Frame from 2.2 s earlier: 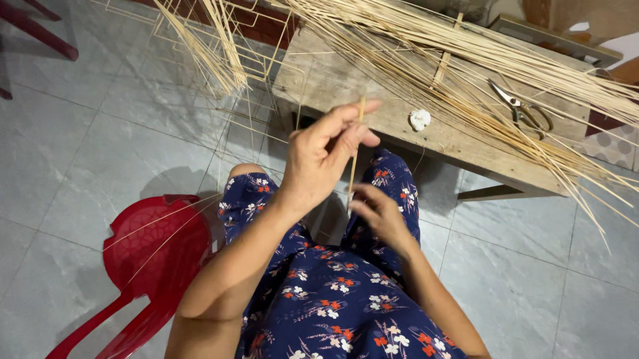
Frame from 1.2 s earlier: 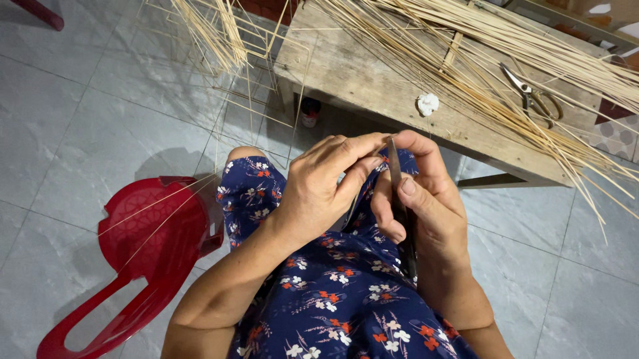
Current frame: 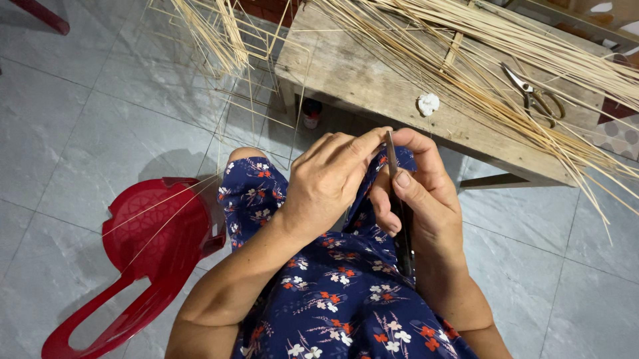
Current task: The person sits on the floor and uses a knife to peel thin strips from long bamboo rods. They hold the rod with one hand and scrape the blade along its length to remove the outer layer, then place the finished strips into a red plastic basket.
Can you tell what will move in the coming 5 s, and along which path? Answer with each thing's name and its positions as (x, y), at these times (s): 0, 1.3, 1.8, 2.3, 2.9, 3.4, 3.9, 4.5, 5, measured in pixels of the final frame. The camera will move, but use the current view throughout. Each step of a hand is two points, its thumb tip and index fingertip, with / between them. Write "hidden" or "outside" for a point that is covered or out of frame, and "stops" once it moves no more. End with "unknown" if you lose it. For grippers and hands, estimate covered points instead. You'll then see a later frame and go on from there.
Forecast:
black-handled knife: (397, 194) (404, 190) (394, 194) (391, 200) (385, 191) (375, 198) (397, 180) (373, 196) (392, 175)
thin bamboo strip: (381, 145) (386, 143) (380, 142) (366, 156) (381, 101) (373, 100) (371, 122) (357, 89) (378, 99)
left hand: (364, 156)/(381, 124) (376, 156)/(383, 140) (370, 153)/(377, 142) (383, 124)/(381, 119) (377, 115)/(374, 72) (394, 69)/(393, 72) (385, 112)/(388, 104) (375, 20)/(375, 27) (377, 103)/(379, 102)
right hand: (401, 172)/(392, 138) (405, 162)/(395, 132) (399, 160)/(388, 135) (384, 161)/(372, 140) (373, 151)/(366, 136) (355, 158)/(347, 146) (384, 135)/(376, 124) (354, 158)/(347, 150) (378, 134)/(370, 123)

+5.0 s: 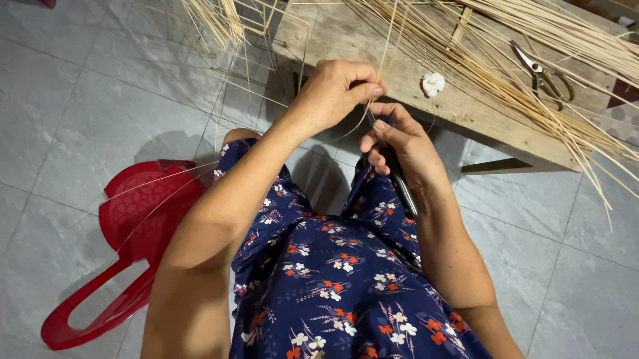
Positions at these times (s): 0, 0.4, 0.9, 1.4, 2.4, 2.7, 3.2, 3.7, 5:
black-handled knife: (391, 165) (380, 171) (385, 170) (373, 176) (378, 173) (375, 180) (362, 190) (373, 202) (434, 135)
thin bamboo strip: (379, 85) (370, 71) (368, 88) (351, 86) (353, 99) (353, 99) (344, 92) (321, 96) (414, 163)
left hand: (378, 89)/(381, 88) (384, 44)/(380, 50) (376, 93)/(380, 84) (365, 41)/(369, 46) (363, 89)/(364, 91) (364, 79)/(365, 81) (354, 27)/(354, 37) (307, 2)/(312, 15) unknown
right hand: (378, 122)/(370, 110) (363, 134)/(356, 124) (369, 126)/(362, 115) (354, 139)/(348, 131) (359, 134)/(351, 126) (350, 142)/(344, 135) (343, 163)/(337, 156) (355, 164)/(352, 162) (416, 131)/(411, 129)

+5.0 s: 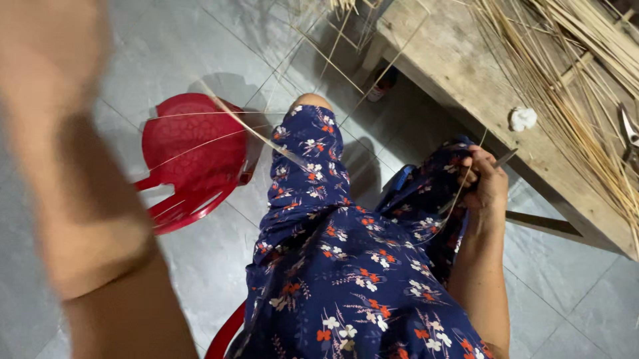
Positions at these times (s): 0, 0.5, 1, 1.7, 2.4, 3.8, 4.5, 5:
black-handled knife: (496, 165) (491, 168) (507, 165) (567, 224) (548, 232) (584, 273) (558, 106) (541, 117)
metal scissors: (631, 140) (631, 140) (631, 140) (631, 140) (631, 140) (631, 140) (631, 140) (624, 126)
thin bamboo strip: (463, 184) (464, 185) (470, 192) (524, 175) (496, 173) (271, 102) (394, 81) (404, 71)
peeled bamboo sliver: hidden (90, 26) (235, 79) (232, 132) hidden hidden hidden hidden
right hand: (479, 153)/(474, 150) (477, 156)/(472, 154) (486, 156)/(482, 152) (555, 197)/(547, 191) (513, 214)/(506, 206) (606, 234)/(603, 228) (554, 100)/(568, 90) (619, 151)/(637, 140)

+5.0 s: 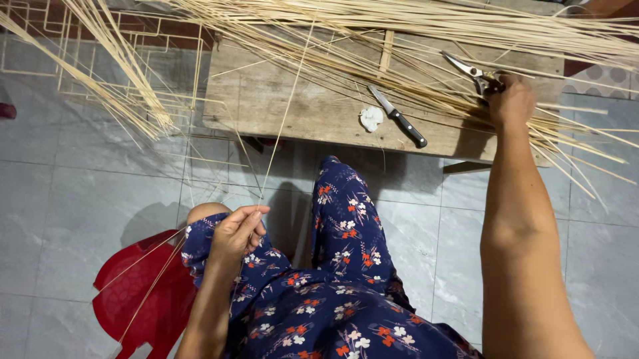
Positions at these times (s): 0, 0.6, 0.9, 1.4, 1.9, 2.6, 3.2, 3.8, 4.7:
metal scissors: (479, 76) (496, 60) (500, 57) (422, 114) (393, 105) (349, 143) (455, 88) (357, 155) (345, 141)
thin bamboo strip: (272, 160) (264, 166) (263, 169) (276, 166) (300, 170) (307, 198) (289, 188) (49, 189) (127, 43)
left hand: (257, 215)/(266, 210) (252, 218)/(261, 212) (250, 223)/(259, 217) (254, 237)/(262, 231) (258, 244)/(266, 238) (284, 230)/(291, 225) (196, 254)/(202, 249) (52, 197)/(59, 186) (129, 41)/(130, 40)
right hand: (494, 90)/(500, 74) (504, 82)/(520, 68) (503, 77)/(532, 57) (418, 121)/(410, 102) (395, 112)/(384, 107) (337, 165)/(337, 141) (430, 90)/(444, 74) (345, 162)/(350, 145) (334, 154)/(339, 138)

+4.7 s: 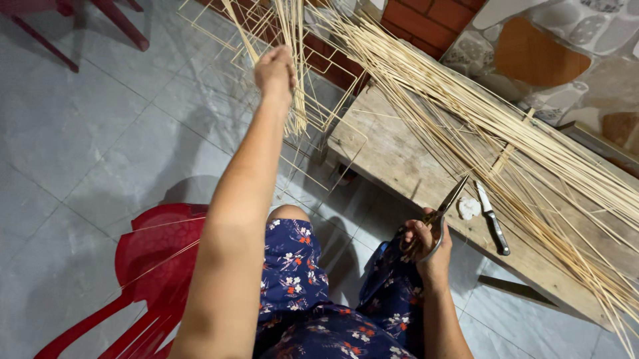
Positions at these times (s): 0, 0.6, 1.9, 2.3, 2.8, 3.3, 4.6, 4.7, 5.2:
metal scissors: (437, 217) (454, 204) (443, 217) stops
long bamboo rod: hidden hidden hidden hidden hidden hidden (304, 172) (296, 170) (541, 176)
left hand: (288, 50)/(287, 47) (344, 97)/(342, 78) (349, 229)/(353, 223) (360, 231)/(366, 224) (363, 234)/(369, 228) (365, 236)/(370, 230) (135, 134)/(142, 116) (146, 136)/(148, 116) (273, 139)/(259, 95)
right hand: (419, 223)/(426, 209) (418, 207)/(419, 199) (520, 201)/(521, 194) (517, 285)/(516, 276) (478, 176)/(477, 173) (469, 176)/(473, 173) (503, 219)/(502, 215) (515, 225)/(514, 222) (566, 237)/(559, 237)

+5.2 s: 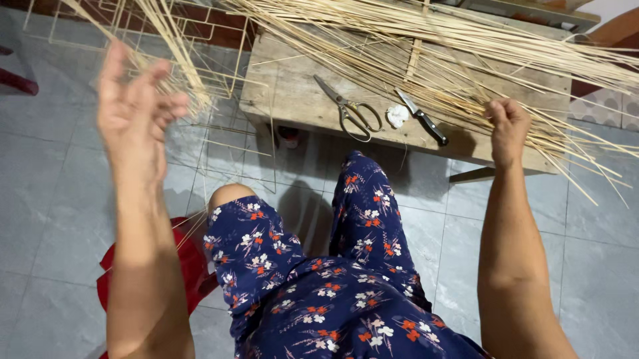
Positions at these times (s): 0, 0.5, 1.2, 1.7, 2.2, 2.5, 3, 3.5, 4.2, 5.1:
black-handled knife: (421, 118) (421, 118) (421, 118) (421, 118) (421, 118) (421, 118) (421, 118) (421, 118) (427, 108) (414, 140)
long bamboo rod: (454, 55) (434, 57) (407, 60) (373, 92) (345, 107) (356, 122) (279, 128) (341, 205) (337, 173) (344, 195)
left hand: (150, 86)/(123, 50) (284, 160)/(286, 145) (305, 164)/(308, 154) (334, 89)/(330, 73) (371, 112)/(381, 108) (355, 103)/(368, 91) (241, 138)/(247, 137) (324, 209)/(325, 207) (319, 188)/(319, 179) (332, 209)/(335, 199)
right hand: (493, 103)/(488, 106) (528, 91)/(527, 88) (448, 82)/(439, 72) (427, 120)/(421, 110) (410, 172)/(402, 158) (431, 193)/(426, 185) (426, 195)/(422, 193) (366, 205)/(365, 199) (432, 124)/(440, 110) (382, 160)/(379, 155)

